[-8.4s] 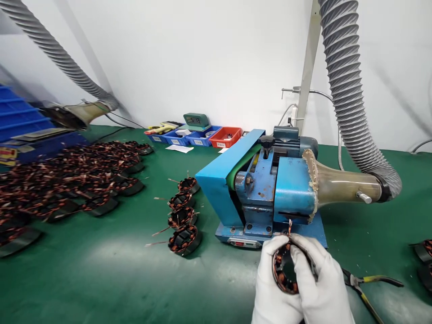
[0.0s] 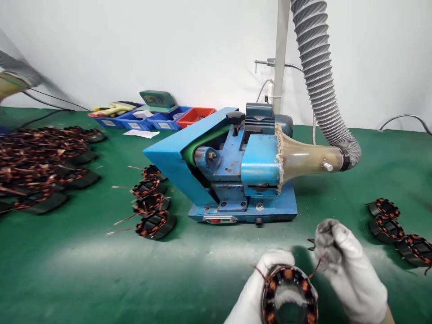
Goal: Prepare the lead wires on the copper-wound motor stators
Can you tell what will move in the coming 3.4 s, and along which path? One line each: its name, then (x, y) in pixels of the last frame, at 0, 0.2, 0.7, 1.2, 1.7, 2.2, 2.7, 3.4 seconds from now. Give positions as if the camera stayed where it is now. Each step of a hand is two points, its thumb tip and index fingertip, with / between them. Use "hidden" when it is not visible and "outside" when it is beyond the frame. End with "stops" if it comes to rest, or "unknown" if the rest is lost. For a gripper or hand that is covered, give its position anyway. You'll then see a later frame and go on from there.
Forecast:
copper-wound motor stator: (289, 298) (289, 293) (269, 246) (264, 215) (262, 238) (266, 219) (264, 277) (263, 275)
left hand: (289, 282)/(292, 265) (298, 287)/(294, 257) (283, 254)/(266, 221) (283, 223)/(263, 197) (273, 239)/(259, 211) (280, 223)/(266, 203) (272, 278)/(267, 247) (284, 283)/(266, 242)
right hand: (331, 230)/(323, 237) (299, 254)/(300, 247) (264, 234)/(265, 217) (263, 205)/(259, 199) (262, 221)/(257, 211) (264, 214)/(260, 209) (284, 256)/(283, 255) (302, 204)/(299, 199)

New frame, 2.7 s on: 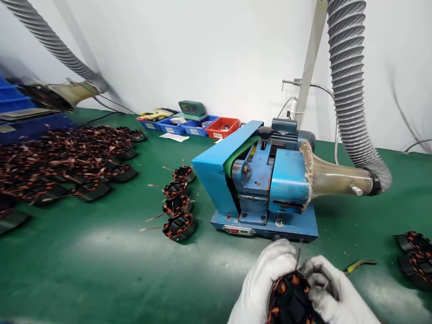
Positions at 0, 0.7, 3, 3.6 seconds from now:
copper-wound motor stator: (294, 302) (293, 299) (279, 271) (288, 229)
left hand: (303, 305)/(295, 268) (315, 313)/(294, 262) (295, 277)/(272, 240) (300, 240)/(282, 212)
right hand: (317, 282)/(312, 280) (334, 226)/(330, 220) (306, 227)/(303, 223) (290, 214)/(284, 211)

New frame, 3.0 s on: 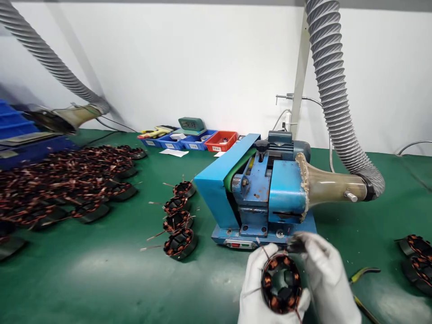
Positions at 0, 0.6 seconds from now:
copper-wound motor stator: (281, 283) (288, 239)
left hand: (298, 288)/(274, 251) (301, 250)/(282, 222)
right hand: (305, 236)/(302, 232) (289, 224)/(283, 221)

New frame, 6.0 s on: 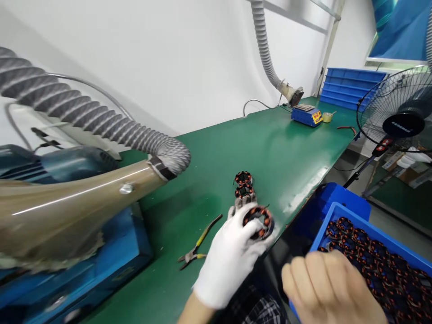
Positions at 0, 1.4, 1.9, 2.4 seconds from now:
copper-wound motor stator: (258, 223) (143, 300) stops

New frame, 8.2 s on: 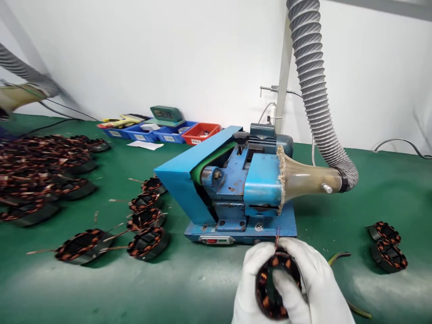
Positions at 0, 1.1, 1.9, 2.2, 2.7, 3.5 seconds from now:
copper-wound motor stator: (279, 285) (261, 233) (260, 234) (263, 260) (264, 307) (260, 292)
left hand: (265, 255)/(268, 246) (263, 219)/(257, 216) (268, 225)/(257, 218) (264, 245)/(257, 235) (260, 271)/(261, 272) (275, 295)/(264, 257)
right hand: (281, 272)/(281, 244) (263, 220)/(256, 221) (264, 222)/(256, 223) (266, 241)/(261, 236) (270, 285)/(252, 261) (279, 255)/(272, 244)

